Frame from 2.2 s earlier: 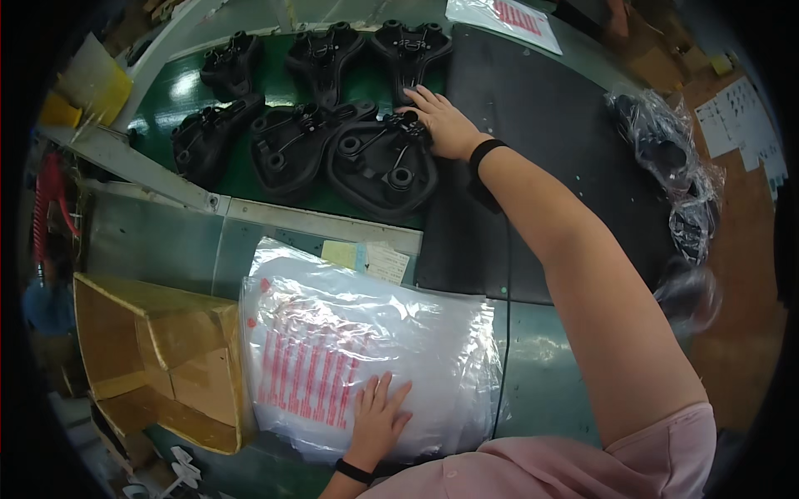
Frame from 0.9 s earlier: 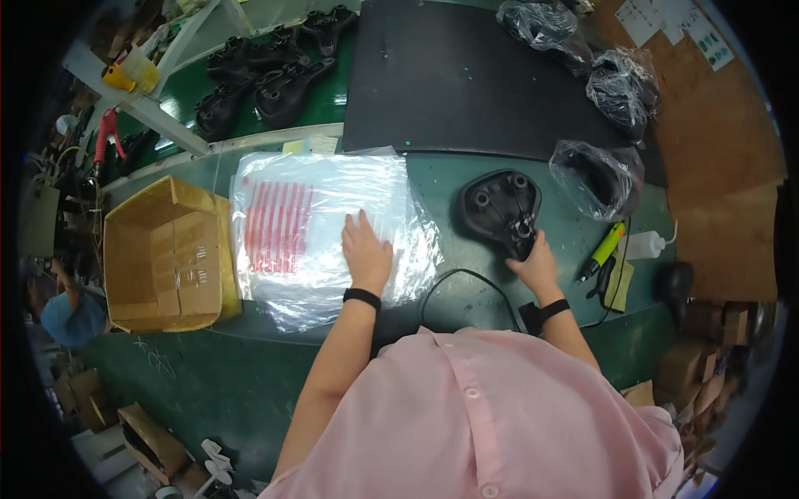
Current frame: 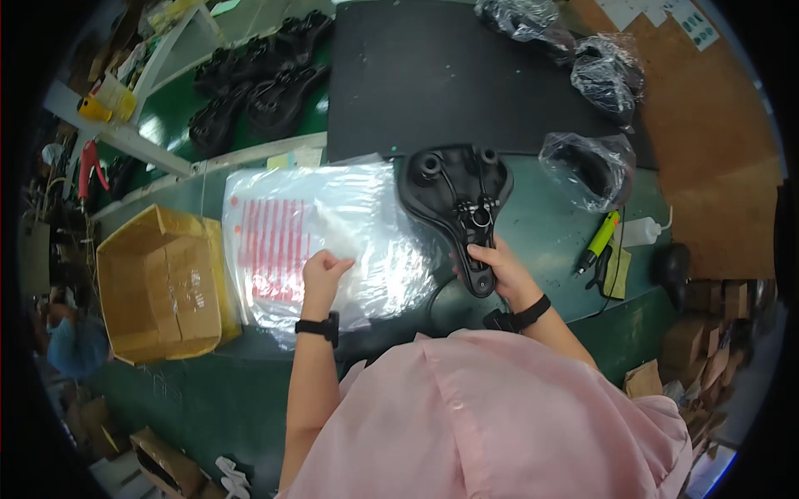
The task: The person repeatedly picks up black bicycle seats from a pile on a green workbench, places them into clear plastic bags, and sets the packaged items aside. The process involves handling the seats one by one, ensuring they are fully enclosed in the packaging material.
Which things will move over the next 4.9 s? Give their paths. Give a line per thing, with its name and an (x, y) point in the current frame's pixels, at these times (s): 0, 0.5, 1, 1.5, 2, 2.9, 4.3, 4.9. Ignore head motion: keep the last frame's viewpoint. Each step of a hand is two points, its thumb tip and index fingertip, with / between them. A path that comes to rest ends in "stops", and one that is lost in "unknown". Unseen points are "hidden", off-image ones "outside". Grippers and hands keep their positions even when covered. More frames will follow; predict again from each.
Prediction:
black bicycle seat: (458, 203) (362, 210) (387, 212) (385, 225) (520, 106) (527, 58) stops
black bicycle seat: (282, 100) (282, 100) (282, 100) (282, 100) (282, 100) (277, 136) (339, 219) (345, 206)
clear plastic bag with red print: (318, 247) (323, 260) (348, 285) (371, 213) (511, 109) (523, 56) stops
clear plastic bag with red print: hidden hidden hidden hidden (401, 192) (321, 249) (314, 252) (323, 274)
left hand: (348, 262)/(342, 267) (334, 267)/(331, 272) (308, 265)/(317, 269) (386, 300)/(392, 288) (386, 244)/(379, 212) (295, 295)/(272, 275) (322, 262)/(327, 259) (278, 264)/(288, 258)
right hand: (468, 249)/(460, 235) (369, 244)/(371, 229) (420, 260)/(414, 220) (409, 266)/(407, 245) (500, 109)/(486, 110) (358, 154)/(345, 127) (357, 247)/(355, 242) (401, 249)/(400, 208)

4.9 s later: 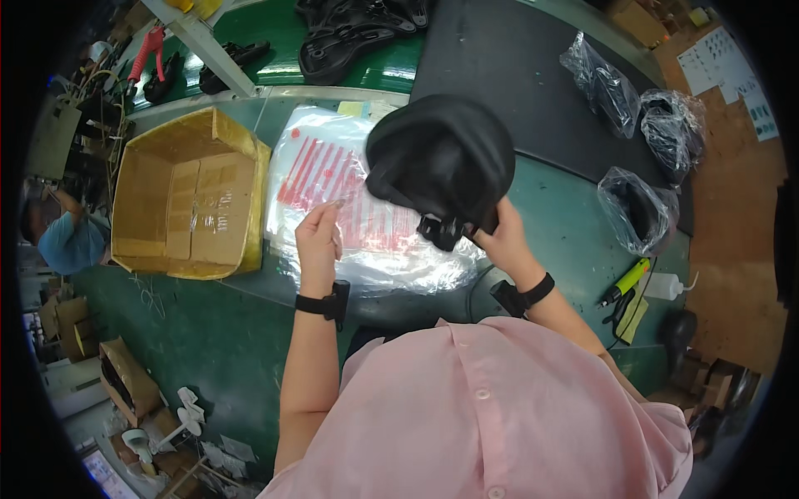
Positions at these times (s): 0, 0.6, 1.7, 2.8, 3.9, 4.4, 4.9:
black bicycle seat: (439, 165) (416, 204) (566, 45) (566, 45) (566, 45) hidden hidden
black bicycle seat: (337, 52) (337, 52) (336, 35) (565, 192) (452, 192) (457, 184) (407, 247)
clear plastic bag with red print: (375, 231) (418, 196) (580, 49) (580, 49) (580, 49) hidden hidden
clear plastic bag with red print: hidden hidden (372, 209) (385, 209) (380, 232) (359, 269) (381, 288)
left hand: (330, 207)/(341, 205) (481, 293)/(486, 280) (355, 249)/(339, 221) (429, 229)/(423, 208) (423, 235)/(415, 239) (285, 238)/(295, 233) (348, 222)/(359, 211)
right hand: (463, 228)/(474, 189) (440, 255)/(446, 232) (371, 57)/(362, 35) (588, 235)/(535, 237) (449, 225)/(435, 229) (452, 218)/(446, 214) (457, 267)/(453, 238)

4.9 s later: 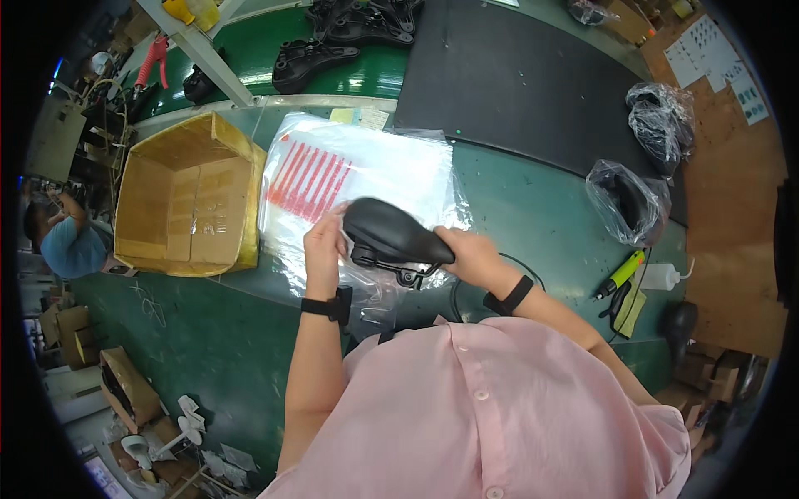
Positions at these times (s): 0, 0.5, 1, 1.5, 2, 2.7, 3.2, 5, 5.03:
black bicycle seat: (393, 240) (442, 190) (628, 59) (628, 59) (628, 59) (628, 59) (628, 59) hidden hidden
black bicycle seat: (308, 64) (308, 64) (308, 64) (324, 63) (485, 145) (483, 212) (480, 166) (408, 290) (407, 293)
clear plastic bag with red print: (372, 284) (454, 194) (599, 57) (599, 57) (599, 57) (599, 57) (599, 57) hidden hidden
left hand: (336, 218)/(348, 207) (513, 310)/(534, 297) (365, 240)/(355, 207) (365, 234)/(355, 204) (393, 237)/(394, 214) (379, 217)/(375, 223) (384, 236)/(381, 212) (401, 303)/(381, 258) (400, 308)/(379, 262)
right hand: (444, 260)/(439, 231) (457, 218)/(453, 212) (431, 53)/(435, 42) (367, 86)/(371, 65) (534, 201)/(479, 207) (489, 256)/(501, 235) (554, 224)/(476, 232) (511, 324)/(495, 304) (511, 329)/(496, 304)

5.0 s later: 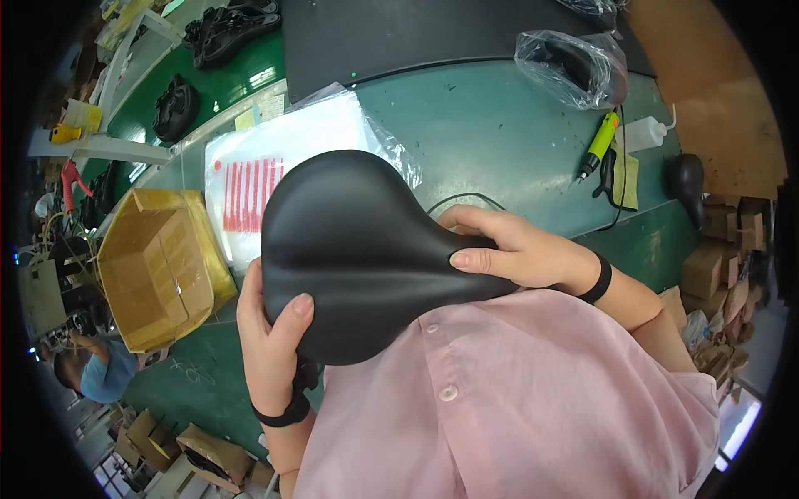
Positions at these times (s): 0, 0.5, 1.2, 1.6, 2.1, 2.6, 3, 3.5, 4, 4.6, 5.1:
black bicycle seat: (360, 257) (380, 297) (379, 305) (383, 267) (423, 206) (411, 213) (421, 221) (505, 210) (441, 149) (435, 143) (316, 146)
clear plastic bag with red print: (287, 166) (287, 166) (287, 166) (287, 166) (287, 166) (287, 166) (287, 166) (287, 166) (298, 188) (283, 194) (280, 196)
left hand: (303, 291)/(286, 249) (333, 322)/(302, 280) (345, 328)/(312, 286) (397, 286)/(353, 250) (419, 209)/(387, 198) (400, 212)/(382, 208) (416, 225)/(394, 205) (438, 223)/(448, 145) (352, 207)/(341, 205) (346, 195)/(339, 201) (323, 200)/(321, 206)
right hand: (455, 261)/(441, 235) (448, 264)/(459, 252) (447, 265)/(450, 245) (453, 259)/(459, 214) (462, 206)/(471, 187) (438, 220)/(464, 197) (457, 214)/(450, 190) (528, 220)/(480, 203) (458, 181)/(459, 162) (464, 181)/(450, 180) (346, 180)/(350, 171)

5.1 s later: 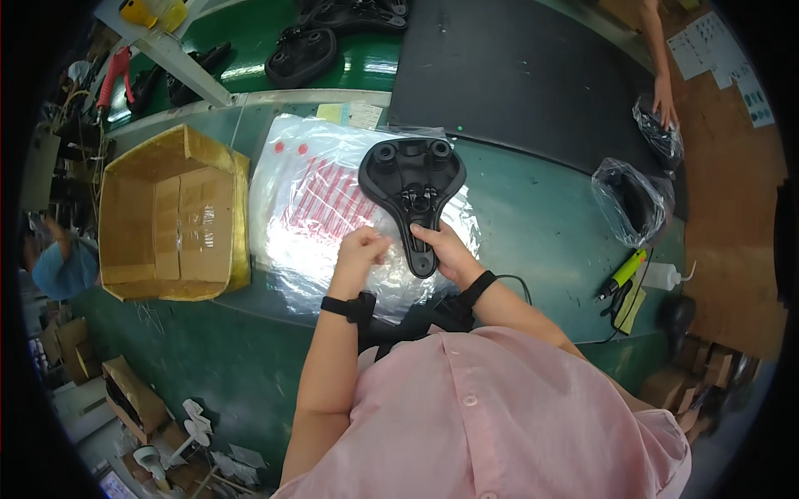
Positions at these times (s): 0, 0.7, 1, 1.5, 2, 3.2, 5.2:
black bicycle seat: (413, 191) (395, 247) (424, 195) (545, 36) outside hidden hidden
black bicycle seat: (356, 15) (356, 15) (356, 15) (356, 15) (342, 10) (531, 287) (546, 346)
clear plastic bag with red print: (350, 218) (364, 259) (422, 187) (539, 33) outside hidden hidden
left hand: (383, 236)/(379, 241) (336, 210)/(345, 204) (428, 280)/(441, 265) (403, 252)/(402, 223) (377, 258)/(382, 243) (487, 250)/(481, 227) (509, 361)/(533, 318)
right hand: (413, 227)/(415, 217) (447, 259)/(442, 229) (444, 246)/(441, 222) (543, 54)/(533, 51) (378, 36)/(391, 16) (553, 290)/(520, 305) (536, 310)/(518, 302)

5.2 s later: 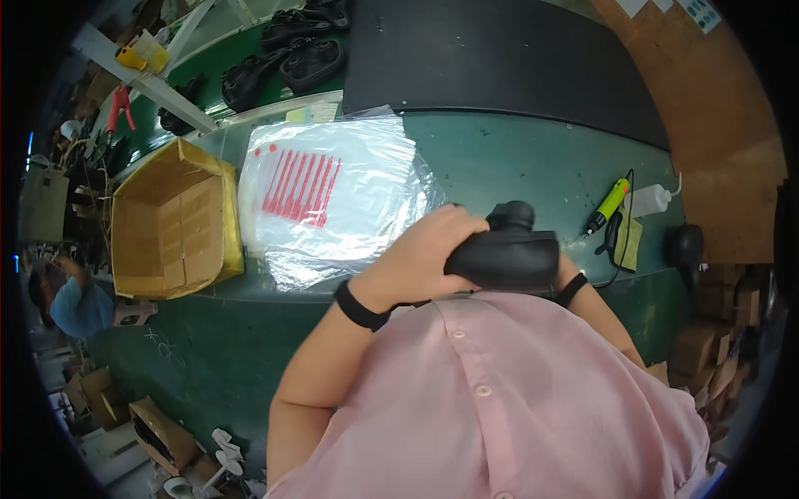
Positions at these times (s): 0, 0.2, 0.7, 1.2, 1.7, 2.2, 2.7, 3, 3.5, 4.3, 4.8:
black bicycle seat: (506, 253) (493, 186) (470, 194) (356, 148) (374, 141) (346, 180) (417, 109) (485, 10) hidden hidden hidden
black bicycle seat: (311, 64) (311, 64) (311, 64) (311, 64) (311, 64) (311, 64) (311, 64) (311, 64) (308, 77) (362, 123) (448, 179)
clear plastic bag with red print: (331, 193) (331, 193) (330, 197) (323, 210) (330, 203) (319, 174) (420, 112) (486, 7) hidden hidden hidden
left hand: (474, 282)/(482, 225) (407, 184)/(381, 155) (380, 207)/(366, 219) (366, 200)/(367, 199) (276, 219)/(285, 217) (331, 216)/(339, 204) (409, 194)/(429, 140) (203, 77)/(213, 61) (293, 136)/(292, 138) (304, 144)/(314, 142) (430, 162)/(408, 75)
right hand: (510, 244)/(492, 243) (534, 228)/(507, 211) (477, 234)/(474, 224) (388, 209)/(384, 188) (398, 197)/(407, 166) (390, 224)/(390, 195) (457, 136)/(449, 127) (427, 20)/(424, 24) (327, 63)/(338, 72) (410, 158)/(393, 131) (500, 203)/(457, 244)

